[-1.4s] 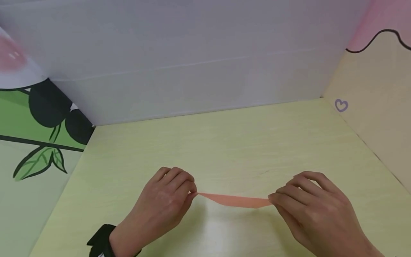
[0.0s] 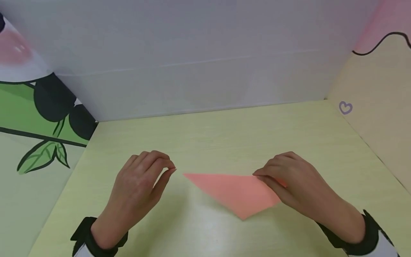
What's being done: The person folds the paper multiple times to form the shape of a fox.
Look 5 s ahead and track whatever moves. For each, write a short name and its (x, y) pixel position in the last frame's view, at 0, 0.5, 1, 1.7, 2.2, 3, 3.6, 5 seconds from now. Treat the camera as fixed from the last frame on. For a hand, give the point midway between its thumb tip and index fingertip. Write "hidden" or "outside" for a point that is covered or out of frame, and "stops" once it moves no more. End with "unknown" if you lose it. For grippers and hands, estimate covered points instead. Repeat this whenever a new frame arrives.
left hand: (166, 171) (177, 171) (182, 174) (190, 181) (202, 194) (213, 206) (211, 204) (215, 198)
right hand: (251, 179) (241, 172) (242, 171) (243, 170) (255, 188) (247, 203) (247, 199) (252, 197)

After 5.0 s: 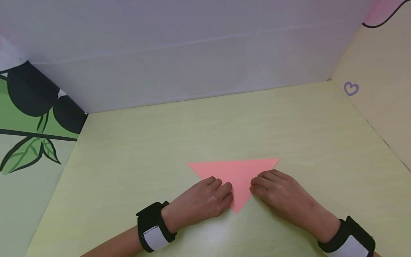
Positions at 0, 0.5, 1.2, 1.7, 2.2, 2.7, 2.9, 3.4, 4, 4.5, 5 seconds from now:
left hand: (214, 192) (213, 192) (213, 193) (216, 189) (215, 183) (217, 175) (216, 172) (211, 170) (215, 169) stops
right hand: (251, 189) (252, 189) (246, 198) (246, 192) (242, 181) (240, 178) (241, 180) (240, 178) stops

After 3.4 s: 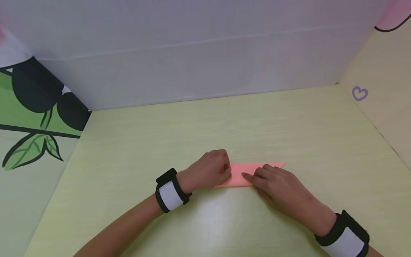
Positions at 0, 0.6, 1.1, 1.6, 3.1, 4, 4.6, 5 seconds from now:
left hand: (215, 173) (218, 171) (221, 170) (219, 169) (224, 168) (225, 180) stops

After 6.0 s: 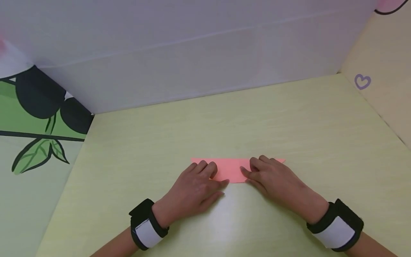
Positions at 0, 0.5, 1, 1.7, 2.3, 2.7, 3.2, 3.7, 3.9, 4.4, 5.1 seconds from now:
left hand: (218, 189) (210, 187) (205, 185) (213, 188) (218, 187) (217, 187) (215, 186) (215, 186) (216, 186) (215, 182) (213, 182)
right hand: (239, 177) (239, 177) (241, 175) (241, 175) (242, 172) (241, 171) (234, 179) (231, 187) (231, 187) (236, 186) (245, 188)

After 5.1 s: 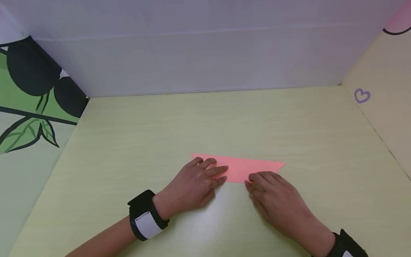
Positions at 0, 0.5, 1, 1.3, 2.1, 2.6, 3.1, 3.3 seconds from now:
left hand: (212, 182) (211, 181) (213, 181) (216, 180) (232, 160) (229, 162) (232, 162) (232, 161)
right hand: (243, 191) (255, 191) (257, 191) (258, 191) (260, 193) (260, 192) (262, 191) (268, 187)

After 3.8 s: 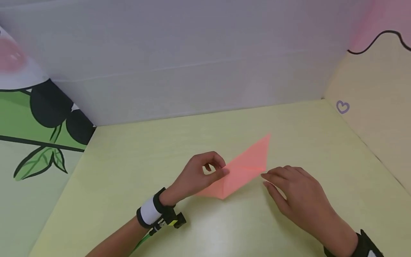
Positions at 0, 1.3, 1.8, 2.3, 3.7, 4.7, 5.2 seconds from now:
pink origami paper: (236, 176) (239, 185) (237, 184) (235, 182) (235, 178) (233, 176) (231, 177)
left hand: (220, 171) (220, 190) (218, 188) (216, 188) (216, 185) (214, 183) (213, 182)
right hand: (258, 181) (254, 176) (249, 182) (245, 183) (241, 190) (237, 196) (236, 199)

